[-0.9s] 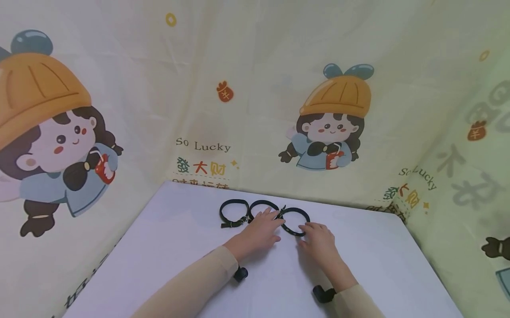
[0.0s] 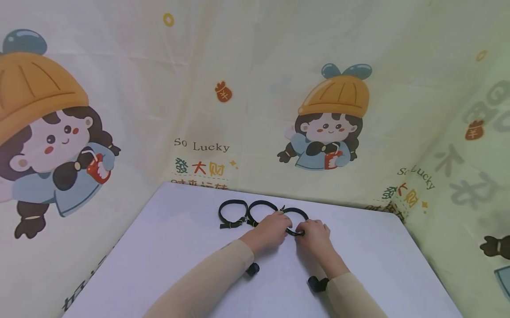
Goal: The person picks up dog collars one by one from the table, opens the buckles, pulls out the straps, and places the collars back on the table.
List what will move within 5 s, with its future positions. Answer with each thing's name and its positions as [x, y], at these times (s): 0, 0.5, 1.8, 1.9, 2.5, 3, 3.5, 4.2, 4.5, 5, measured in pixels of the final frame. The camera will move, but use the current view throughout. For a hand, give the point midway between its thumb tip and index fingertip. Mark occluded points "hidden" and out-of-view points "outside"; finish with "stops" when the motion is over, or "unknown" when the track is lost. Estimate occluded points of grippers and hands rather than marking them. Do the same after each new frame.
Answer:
black dog collar: [294, 222] [294, 222] [288, 226] [287, 225] [285, 230] [283, 227] [280, 224] [279, 227] stops
left hand: [288, 233] [287, 235] [286, 219] [286, 220] [284, 223] [274, 226] [271, 224] [275, 229] stops
right hand: [299, 238] [301, 238] [296, 228] [294, 228] [294, 228] [299, 226] [297, 228] [283, 230] stops

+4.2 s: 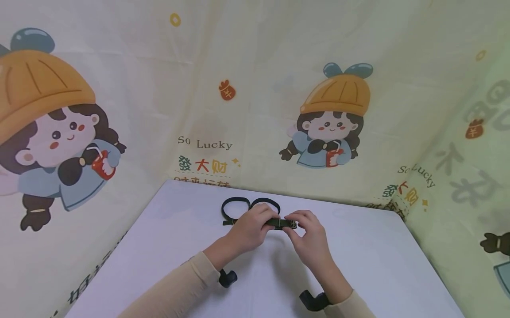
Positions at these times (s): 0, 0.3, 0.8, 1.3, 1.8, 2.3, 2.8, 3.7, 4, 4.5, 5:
left hand: [276, 225] [279, 226] [279, 225] [276, 222] [277, 222] [280, 225] [279, 225] [278, 220] [277, 218] [276, 214] [269, 210]
right hand: [285, 226] [284, 227] [284, 225] [286, 221] [287, 221] [288, 221] [290, 220] [287, 216] [284, 216] [287, 219] [293, 220]

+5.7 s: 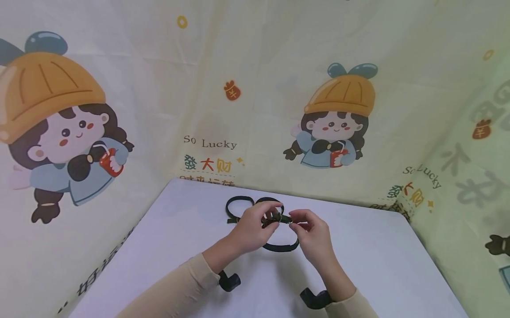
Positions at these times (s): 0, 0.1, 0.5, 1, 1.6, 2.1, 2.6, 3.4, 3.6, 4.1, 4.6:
black dog collar: [280, 233] [280, 235] [279, 235] [277, 249] [268, 238] [267, 234] [266, 234] [262, 243] stops
left hand: [282, 217] [284, 218] [277, 218] [258, 210] [227, 202] [211, 203] [202, 212] [201, 226] [200, 226] [198, 222] [198, 209]
right hand: [290, 221] [288, 222] [292, 221] [300, 220] [315, 221] [323, 224] [324, 233] [321, 244] [323, 244] [329, 244] [334, 234]

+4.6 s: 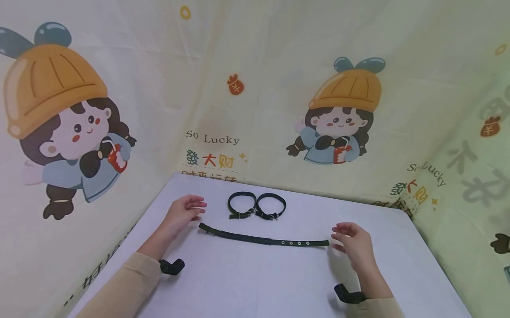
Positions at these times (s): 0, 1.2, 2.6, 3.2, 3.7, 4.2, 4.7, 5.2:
black dog collar: [271, 207] [271, 207] [271, 207] [272, 208] [272, 211] [273, 213] [274, 214] [273, 218]
left hand: [200, 206] [249, 206] [263, 213] [265, 218] [266, 222] [269, 220] [273, 216] [273, 212]
right hand: [338, 232] [308, 216] [280, 215] [275, 219] [276, 223] [280, 218] [283, 214] [282, 213]

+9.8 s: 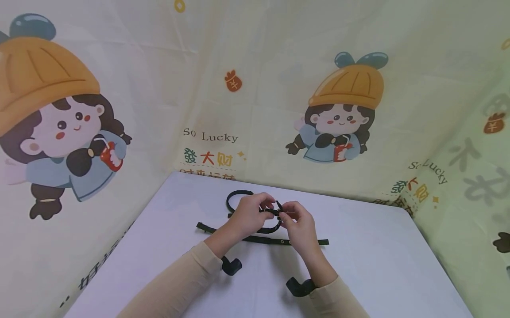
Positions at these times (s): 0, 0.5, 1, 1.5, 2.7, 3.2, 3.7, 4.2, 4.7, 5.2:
left hand: [275, 211] [275, 217] [275, 218] [275, 220] [272, 220] [272, 212] [267, 207] [266, 206] [264, 208] [269, 216]

